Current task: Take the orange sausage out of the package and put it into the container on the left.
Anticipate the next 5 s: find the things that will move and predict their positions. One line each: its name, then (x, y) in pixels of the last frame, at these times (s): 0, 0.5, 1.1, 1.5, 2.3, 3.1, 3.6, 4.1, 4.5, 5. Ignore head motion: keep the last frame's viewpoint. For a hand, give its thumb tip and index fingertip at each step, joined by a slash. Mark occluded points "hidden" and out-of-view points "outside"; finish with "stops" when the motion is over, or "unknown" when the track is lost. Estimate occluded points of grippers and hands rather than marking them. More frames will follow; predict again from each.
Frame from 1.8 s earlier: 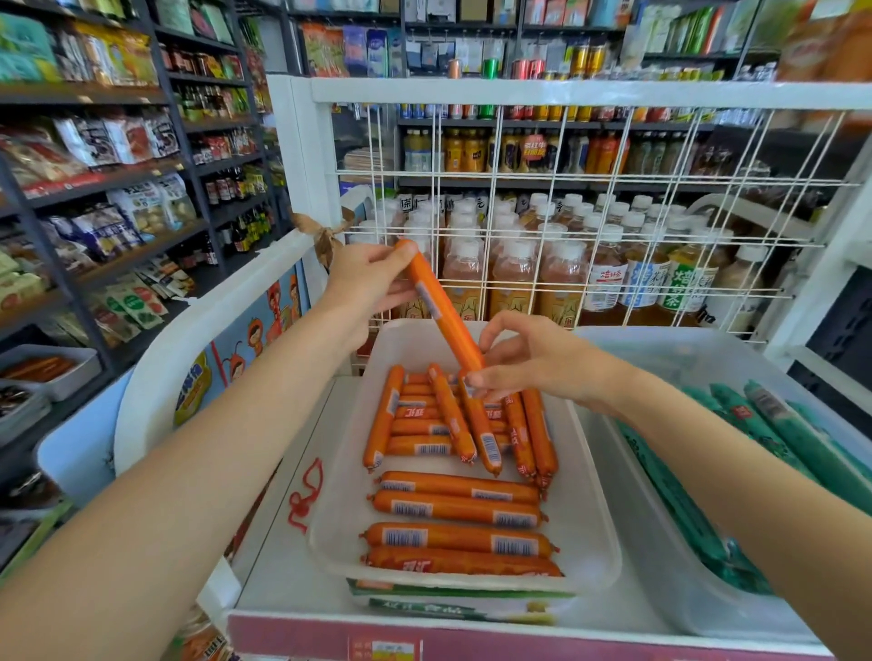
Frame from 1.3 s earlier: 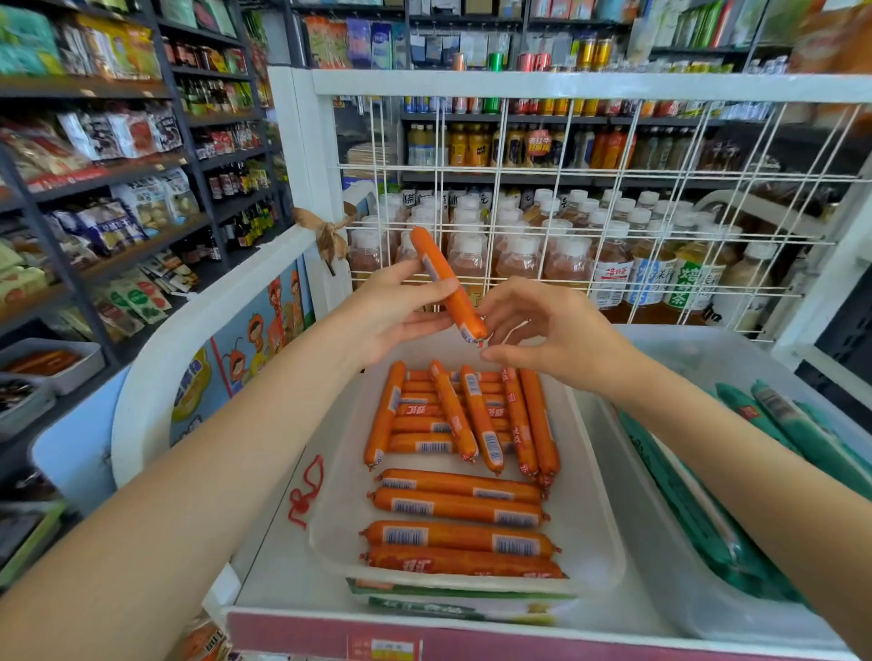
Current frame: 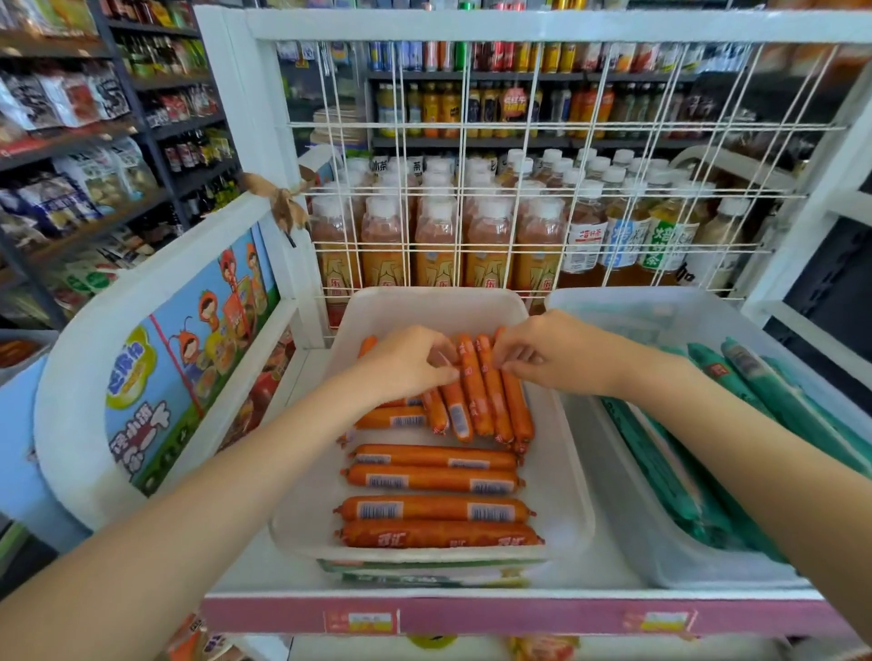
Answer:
orange sausage: (435, 457) (438, 460) (431, 458) (406, 387) (412, 359) (376, 266) (388, 264) (445, 335) (437, 408) (437, 408)
orange sausage: (432, 478) (432, 478) (432, 478) (432, 478) (432, 478) (432, 478) (432, 478) (432, 478) (432, 478) (441, 453)
left hand: (460, 369)/(462, 357) (402, 476)/(407, 443) (380, 449)/(388, 432) (439, 330)/(440, 308) (447, 286)/(446, 267) (417, 259)/(423, 256) (422, 256)/(427, 255) (465, 335)/(457, 325) (411, 466)/(423, 443) (420, 444)/(422, 433)
right hand: (497, 362)/(483, 367) (460, 438)/(445, 436) (459, 414)/(446, 413) (453, 337)/(445, 346) (461, 295)/(463, 278) (430, 336)/(420, 288) (444, 311)/(435, 291) (493, 342)/(480, 317) (471, 440)/(465, 436) (483, 474)/(466, 455)

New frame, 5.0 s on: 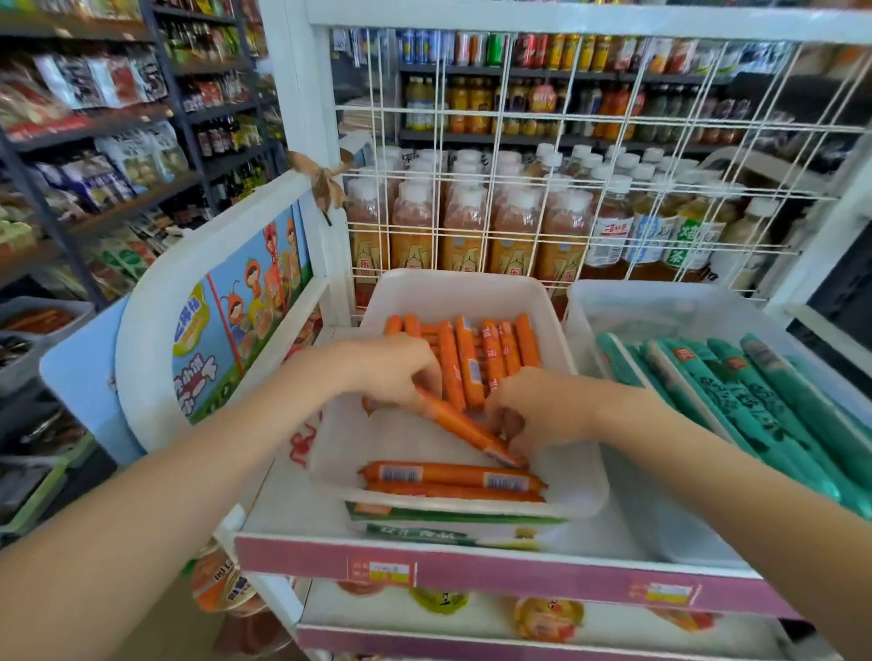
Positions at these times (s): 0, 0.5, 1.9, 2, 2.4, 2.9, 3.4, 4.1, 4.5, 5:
orange sausage: (461, 425) (461, 338) (438, 266) (444, 275) (485, 349) (475, 366) hidden hidden hidden hidden
pair of orange sausages: (451, 482) (451, 482) (451, 482) (451, 482) (451, 482) (442, 477) (450, 423) (483, 350) (470, 334) (471, 319)
left hand: (442, 413)/(444, 405) (483, 307)/(491, 288) (448, 235)/(447, 227) (452, 247)/(454, 249) (452, 338)/(463, 328) (429, 377)/(439, 372) (444, 402)/(458, 375) (500, 346)/(511, 327) (487, 341)/(499, 315) (485, 333)/(504, 301)
right hand: (500, 446)/(484, 430) (477, 263)/(471, 231) (461, 338)/(444, 284) (468, 339)/(450, 291) (495, 385)/(486, 375) (499, 495)/(483, 469) (485, 424)/(464, 384) (509, 319)/(498, 263) (552, 260)/(514, 276) (546, 270)/(513, 270)

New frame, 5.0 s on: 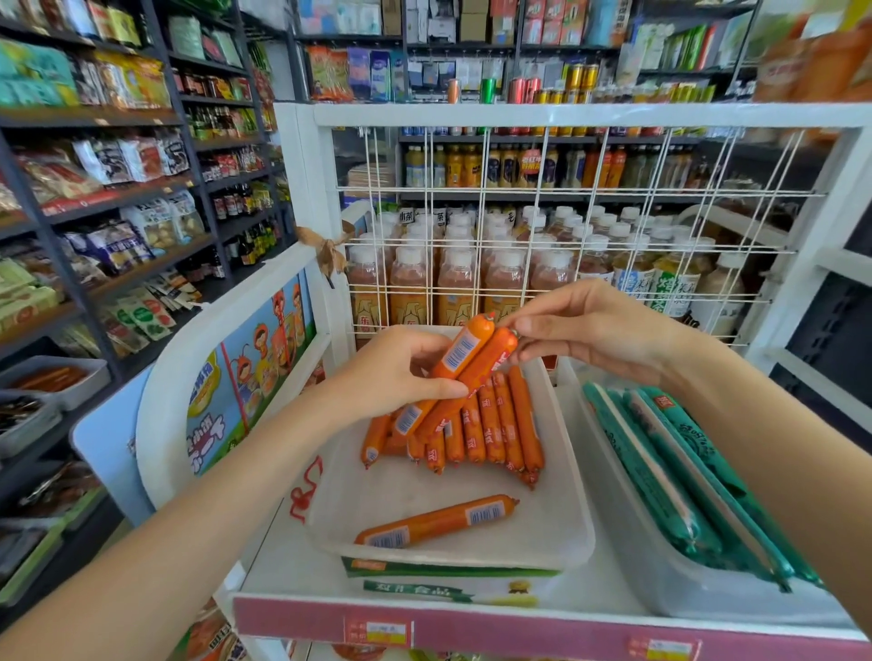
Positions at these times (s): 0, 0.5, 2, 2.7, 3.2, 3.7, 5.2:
pair of orange sausages: (458, 377) (460, 373) (425, 308) (456, 383) (457, 400) (457, 400) hidden
orange sausage: (437, 523) (437, 523) (437, 523) (437, 523) (437, 523) (445, 424) (473, 409)
left hand: (473, 388)/(489, 359) (471, 386)/(489, 357) (421, 280)/(424, 291) (472, 364)/(468, 355) (422, 393)/(433, 388) (470, 411)/(483, 385) (428, 357)/(416, 354)
right hand: (522, 333)/(493, 333) (508, 322)/(492, 328) (481, 361)/(456, 306) (476, 437)/(452, 399) (481, 467)/(480, 474) (468, 386)/(469, 378) (477, 352)/(448, 360)

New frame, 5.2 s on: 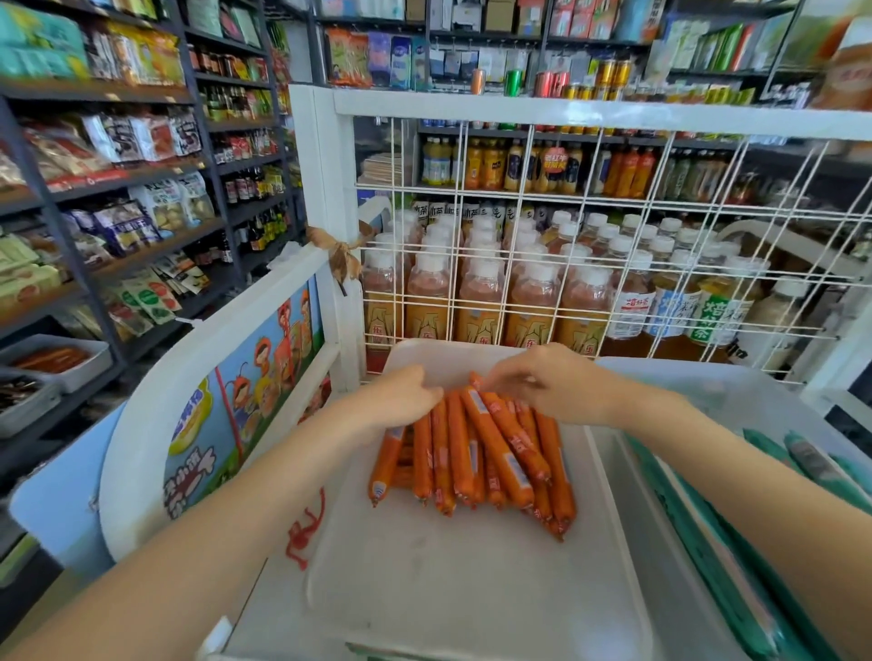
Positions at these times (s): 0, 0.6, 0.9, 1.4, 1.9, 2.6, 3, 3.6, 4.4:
orange sausage: (497, 447) (515, 476) (537, 477) (529, 467) (526, 503) (516, 539) stops
orange sausage: hidden hidden hidden hidden hidden (472, 412) (493, 425) (481, 378) (479, 352)
orange sausage: (387, 459) hidden hidden hidden hidden (392, 547) stops
orange sausage: (555, 466) (555, 468) (556, 469) (556, 471) (557, 485) (570, 548) stops
bunch of orange sausages: (461, 454) (466, 473) (486, 457) (487, 452) (483, 486) (467, 549) stops
left hand: (448, 381)/(433, 374) (424, 358)/(410, 369) (448, 473)/(448, 451) (472, 394)/(468, 382) (497, 415)/(500, 406) (450, 410)/(465, 400) (469, 400)/(485, 376) (475, 392)/(490, 363) (486, 315)/(494, 313)
right hand: (505, 382)/(471, 387) (430, 424)/(390, 429) (515, 425)/(458, 428) (502, 394)/(513, 375) (493, 400)/(496, 412) (507, 403)/(497, 393) (510, 396)/(505, 389) (496, 377)/(497, 361) (512, 314)/(501, 306)

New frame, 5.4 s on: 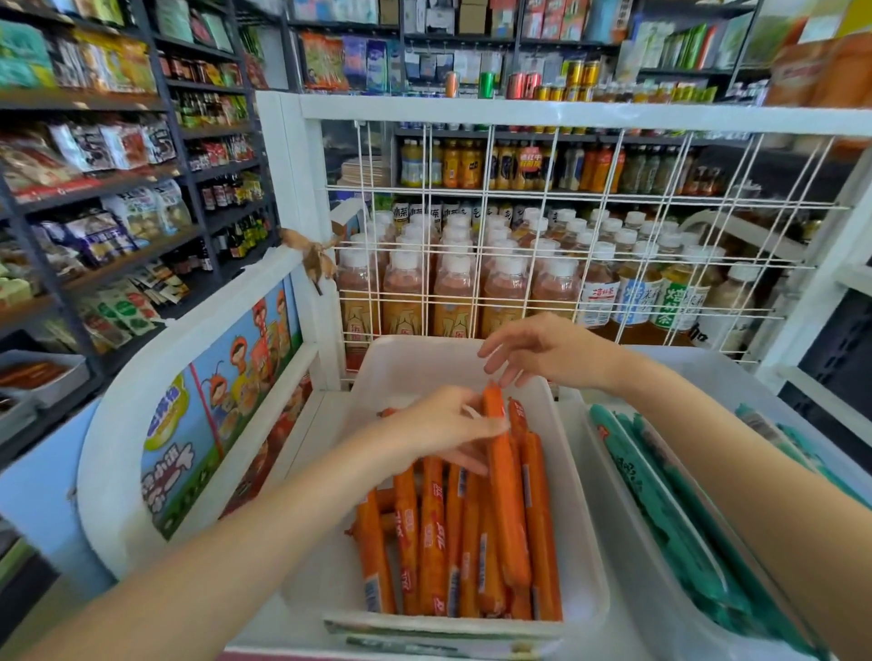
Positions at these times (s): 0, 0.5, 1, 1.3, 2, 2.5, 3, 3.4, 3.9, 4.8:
orange sausage: (505, 484) (524, 520) stops
pair of orange sausages: (434, 429) (434, 429) (441, 424) (445, 415) (458, 380) (455, 357) (466, 338) (448, 332) (450, 333) (425, 299)
left hand: (513, 423)/(508, 416) (411, 426)/(417, 411) (416, 417)/(426, 393) (429, 421)/(441, 400) (483, 388)/(478, 343) (479, 364)/(471, 318) (481, 359)/(480, 306) (464, 354)/(460, 298) (465, 354)/(460, 299) (407, 268)/(409, 275)
right hand: (514, 353)/(480, 359) (455, 431)/(457, 417) (452, 428)/(459, 401) (458, 435)/(461, 417) (466, 371)/(465, 340) (480, 292)/(464, 302) (489, 304)/(479, 307) (486, 316)/(460, 302) (485, 321)/(464, 306) (471, 350)/(453, 306)

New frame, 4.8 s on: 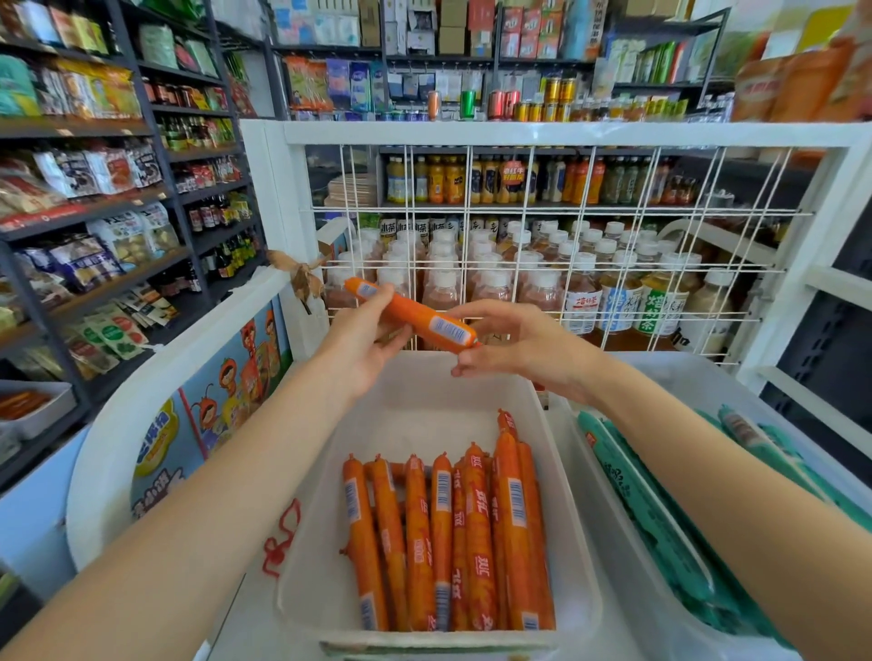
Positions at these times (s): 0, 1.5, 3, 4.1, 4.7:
pair of orange sausages: (411, 315) (408, 349) (462, 524) (441, 539) (441, 539)
left hand: (393, 286)/(395, 292) (434, 332)/(433, 327) (419, 434)/(429, 410) (448, 421)/(462, 419) (498, 428)/(504, 427)
right hand: (458, 363)/(440, 321) (459, 375)/(441, 350) (431, 451)/(433, 436) (490, 405)/(469, 401) (485, 373)/(492, 370)

